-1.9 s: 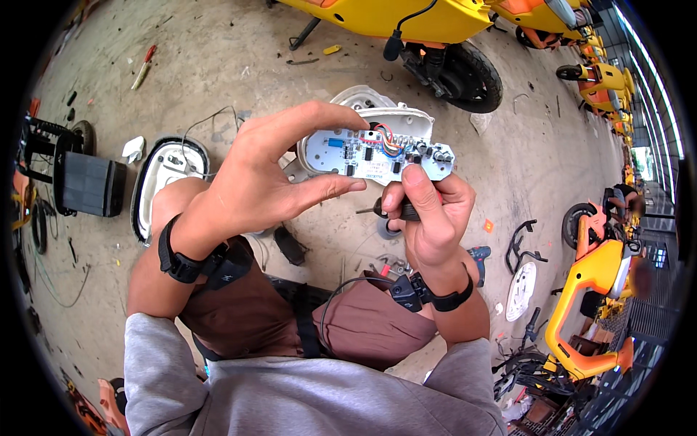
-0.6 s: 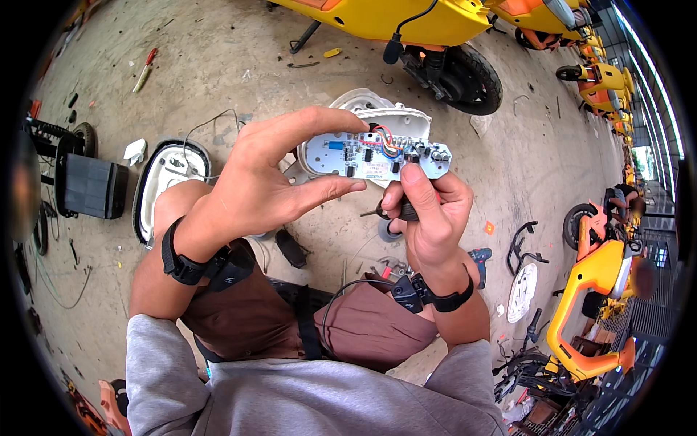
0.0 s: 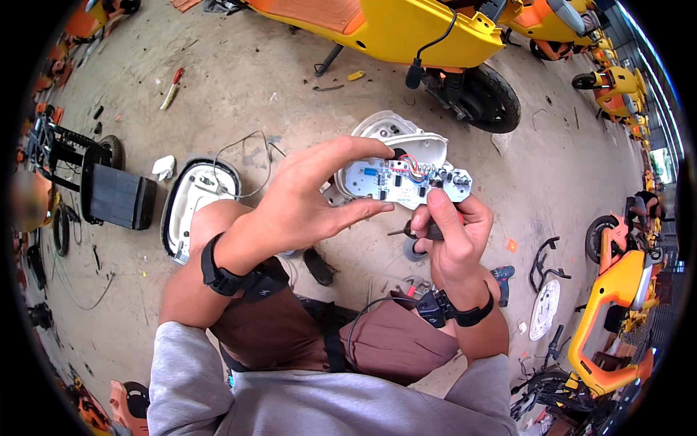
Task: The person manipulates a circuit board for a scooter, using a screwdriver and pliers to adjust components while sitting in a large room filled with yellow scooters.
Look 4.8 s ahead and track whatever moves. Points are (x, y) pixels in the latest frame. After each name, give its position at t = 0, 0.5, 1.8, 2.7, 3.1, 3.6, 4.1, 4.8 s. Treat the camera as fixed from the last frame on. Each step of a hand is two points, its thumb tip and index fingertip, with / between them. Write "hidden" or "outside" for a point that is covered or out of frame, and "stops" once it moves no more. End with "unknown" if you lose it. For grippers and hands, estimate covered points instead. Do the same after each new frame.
light blue circuit board: (408, 183) (415, 185) (390, 169) (388, 187) (388, 186) (402, 174) stops
white plastic housing with cable: (401, 154) (407, 157) (381, 199) (370, 222) (373, 219) (387, 209) stops
left hand: (383, 211)/(388, 154) (377, 205)/(389, 158) (363, 147)/(373, 169) (353, 149)/(370, 189) (351, 145)/(372, 184) (344, 139)/(374, 175) (350, 185)/(379, 176) (350, 193)/(383, 187)
right hand: (437, 193)/(420, 200) (444, 192)/(426, 199) (454, 174)/(444, 155) (442, 194)/(428, 181) (444, 193)/(430, 176) (460, 183)/(441, 171) (465, 184)/(444, 167) (471, 190)/(446, 166)

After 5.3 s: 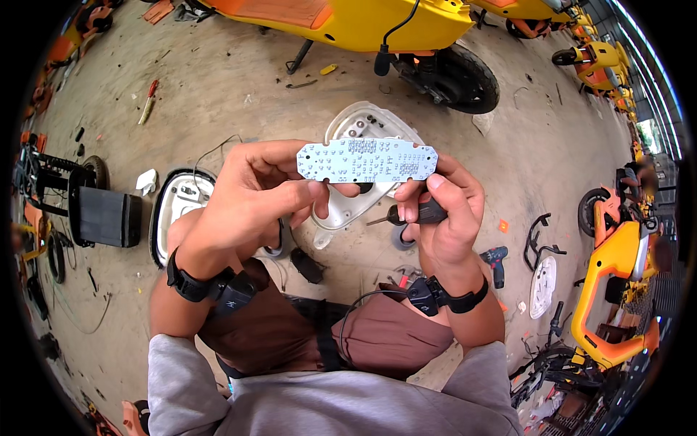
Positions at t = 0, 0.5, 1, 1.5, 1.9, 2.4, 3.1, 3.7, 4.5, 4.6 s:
light blue circuit board: (367, 160) (365, 159) (365, 168) (366, 167) (364, 164) (367, 163) (366, 163) (367, 163) (355, 171) (354, 169)
white plastic housing with cable: (356, 197) (356, 197) (361, 195) (361, 194) (360, 196) (352, 200) (352, 201) (352, 201) (339, 206) (342, 202)
left hand: (319, 189)/(342, 171) (312, 190)/(337, 167) (309, 189)/(337, 165) (312, 190)/(337, 163) (309, 191)/(337, 164) (312, 186)/(337, 154) (318, 173)/(337, 150) (318, 160)/(341, 153) (329, 174)/(336, 161) (335, 173)/(338, 161)
right hand: (440, 180)/(411, 150) (426, 183)/(411, 148) (422, 187)/(408, 156) (423, 184)/(408, 154) (428, 182)/(409, 153) (433, 178)/(410, 155) (439, 162)/(410, 168) (441, 159)/(410, 171) (425, 168)/(400, 177) (427, 165)/(401, 171)

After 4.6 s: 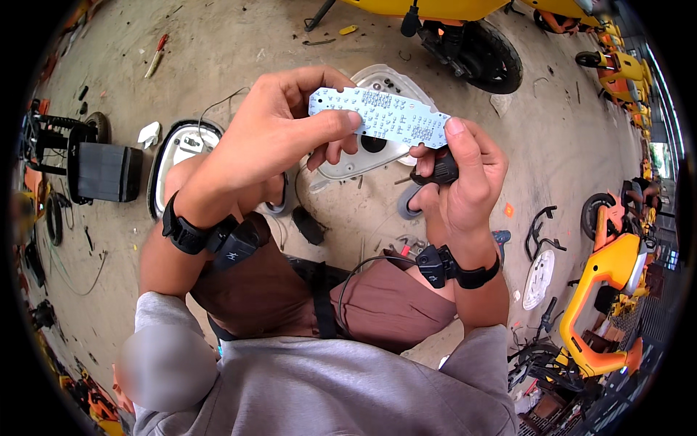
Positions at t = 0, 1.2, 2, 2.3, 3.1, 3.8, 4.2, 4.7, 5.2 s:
light blue circuit board: (380, 118) (377, 121) (379, 124) (382, 121) (393, 119) (387, 116) (388, 143) (381, 174) (373, 142)
black and red screwdriver: (438, 171) (436, 174) (435, 175) (436, 174) (438, 173) (439, 174) (437, 173) (441, 153) (453, 150)
white plastic housing with cable: (363, 152) (359, 153) (361, 157) (364, 155) (368, 158) (367, 156) (385, 170) (402, 179) (396, 141)
left hand: (360, 117)/(363, 108) (360, 123)/(357, 120) (349, 113)/(362, 120) (330, 124)/(361, 114) (320, 128)/(364, 124) (335, 104)/(372, 100) (346, 143)/(354, 145) (372, 172)/(379, 122) (362, 166)/(368, 94)
right hand: (458, 123)/(429, 126) (446, 132)/(424, 126) (449, 128)/(424, 127) (453, 126)/(427, 126) (464, 126)/(438, 124) (461, 128)/(437, 122) (451, 121)/(430, 111) (413, 126)/(399, 109) (430, 121)/(412, 108)

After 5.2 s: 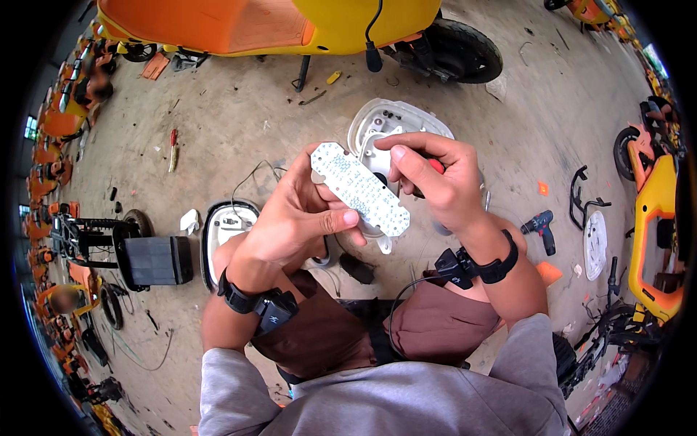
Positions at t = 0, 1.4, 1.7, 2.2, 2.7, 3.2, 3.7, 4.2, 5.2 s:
light blue circuit board: (359, 190) (360, 160) (359, 157) (358, 157) (360, 155) (356, 155) (353, 159) stops
black and red screwdriver: (429, 171) (434, 183) (431, 189) (430, 189) (431, 189) (428, 190) stops
white plastic housing with cable: (378, 182) (370, 175) (371, 174) (371, 174) (370, 173) (367, 175) stops
left hand: (354, 214)/(344, 150) (333, 177)/(340, 142) (333, 172)/(339, 139) (331, 174)/(337, 139) (332, 169)/(338, 137) (332, 167)/(335, 138) (338, 166)/(340, 146) (333, 159)/(339, 149) (320, 152)/(343, 148)
right hand: (398, 155)/(382, 149) (413, 159)/(407, 133) (414, 155)/(404, 135) (413, 152)/(400, 133) (414, 149)/(402, 131) (411, 150)/(398, 132) (406, 154)/(393, 137) (402, 158)/(390, 138) (408, 154)/(394, 137)

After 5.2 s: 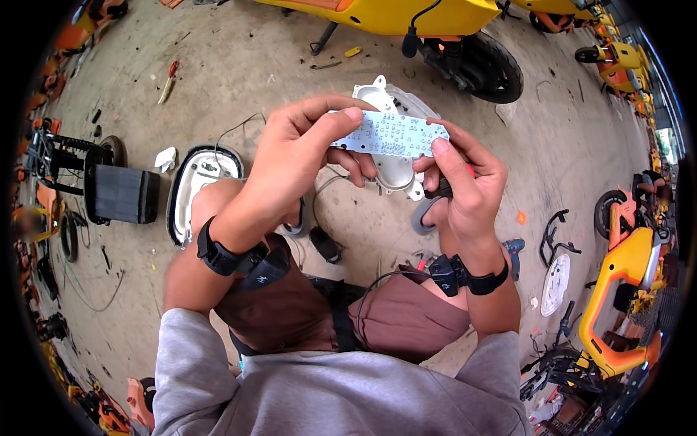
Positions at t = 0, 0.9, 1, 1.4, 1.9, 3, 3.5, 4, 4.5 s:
left hand: (355, 111)/(374, 116) (352, 127)/(369, 108) (354, 133)/(369, 110) (351, 140)/(366, 108) (346, 138)/(369, 108) (347, 134)/(368, 109) (345, 133)/(365, 107) (337, 127)/(365, 105) (325, 123)/(364, 106)

